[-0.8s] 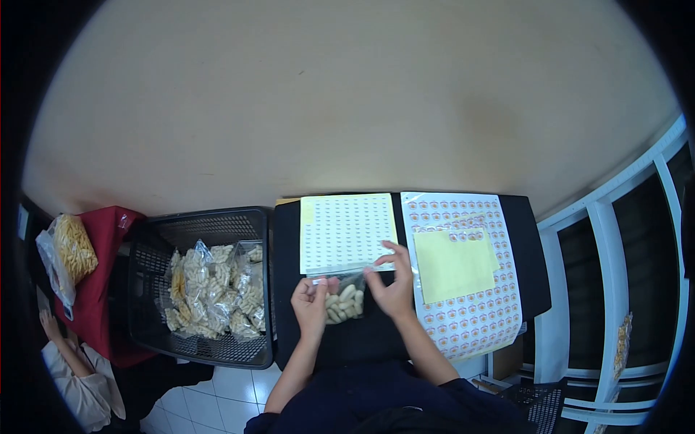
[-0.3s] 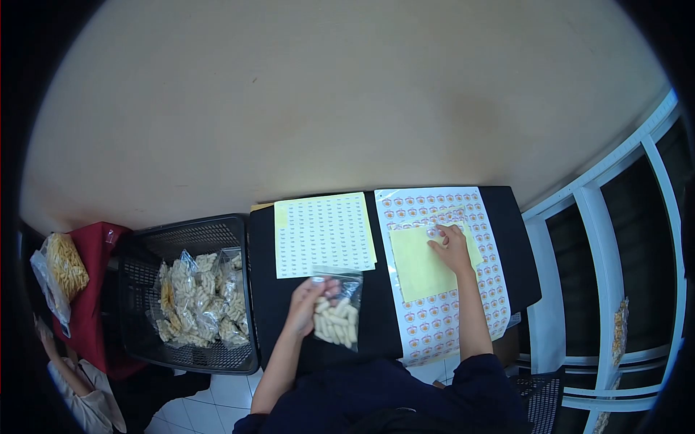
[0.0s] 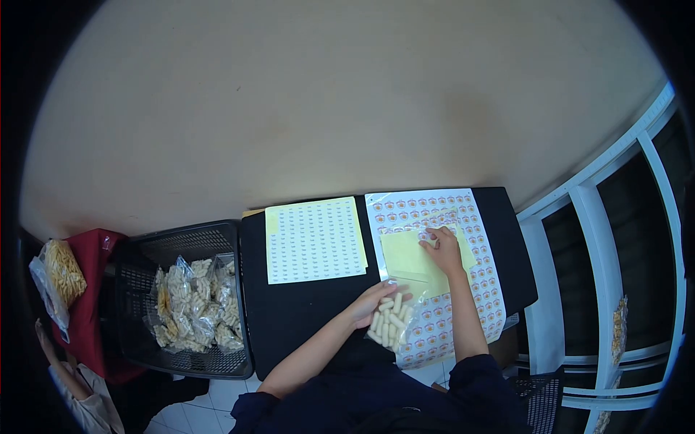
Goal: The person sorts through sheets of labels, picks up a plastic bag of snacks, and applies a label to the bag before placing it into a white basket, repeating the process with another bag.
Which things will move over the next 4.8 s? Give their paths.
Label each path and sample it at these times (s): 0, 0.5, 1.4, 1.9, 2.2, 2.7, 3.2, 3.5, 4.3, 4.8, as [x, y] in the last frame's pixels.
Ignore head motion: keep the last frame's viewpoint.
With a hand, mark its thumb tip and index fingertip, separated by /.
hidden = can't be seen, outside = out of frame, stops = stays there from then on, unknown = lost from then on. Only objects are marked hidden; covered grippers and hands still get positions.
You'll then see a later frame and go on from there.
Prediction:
clear zip bag of white stick snacks: [392, 316] [389, 310] [304, 317] [292, 341] [290, 343] [292, 341] [301, 337] [294, 330] [287, 332] [299, 332]
round white and red logo sticker: [425, 237] [426, 237] [362, 272] [307, 343] [305, 345] [302, 338] [312, 336] [308, 328] [295, 327] [303, 329]
left hand: [392, 284]/[402, 283] [388, 282]/[402, 287] [300, 308]/[291, 282] [310, 341]/[290, 308] [310, 345]/[292, 311] [314, 337]/[298, 309] [311, 335]/[299, 307] [302, 321]/[301, 307] [301, 332]/[298, 315] [307, 327]/[308, 313]
right hand: [423, 245]/[428, 231] [426, 237]/[429, 235] [332, 322]/[368, 273] [319, 334]/[323, 330] [316, 334]/[322, 331] [315, 332]/[321, 329] [318, 321]/[351, 278] [312, 330]/[337, 283] [305, 314]/[332, 276] [343, 329]/[351, 330]

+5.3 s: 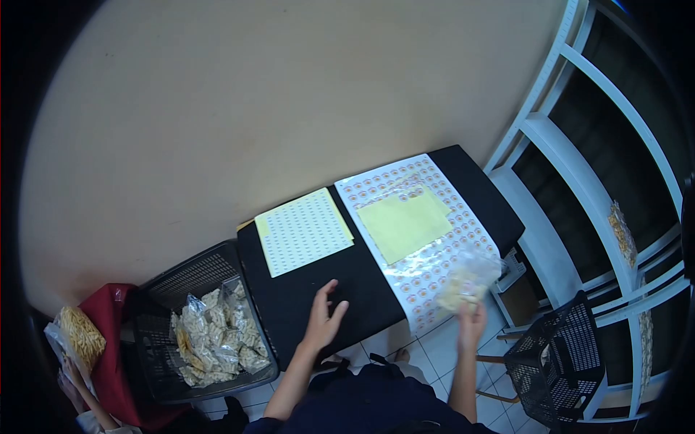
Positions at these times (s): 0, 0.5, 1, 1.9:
clear zip bag of white stick snacks: [468, 283] [554, 358] [552, 355] hidden
left hand: [343, 303]/[332, 282] [338, 306]/[336, 299] [336, 305]/[334, 299] [260, 322]/[256, 316]
right hand: [465, 307]/[472, 299] [555, 361]/[558, 369] [513, 303]/[524, 294] [283, 332]/[277, 330]

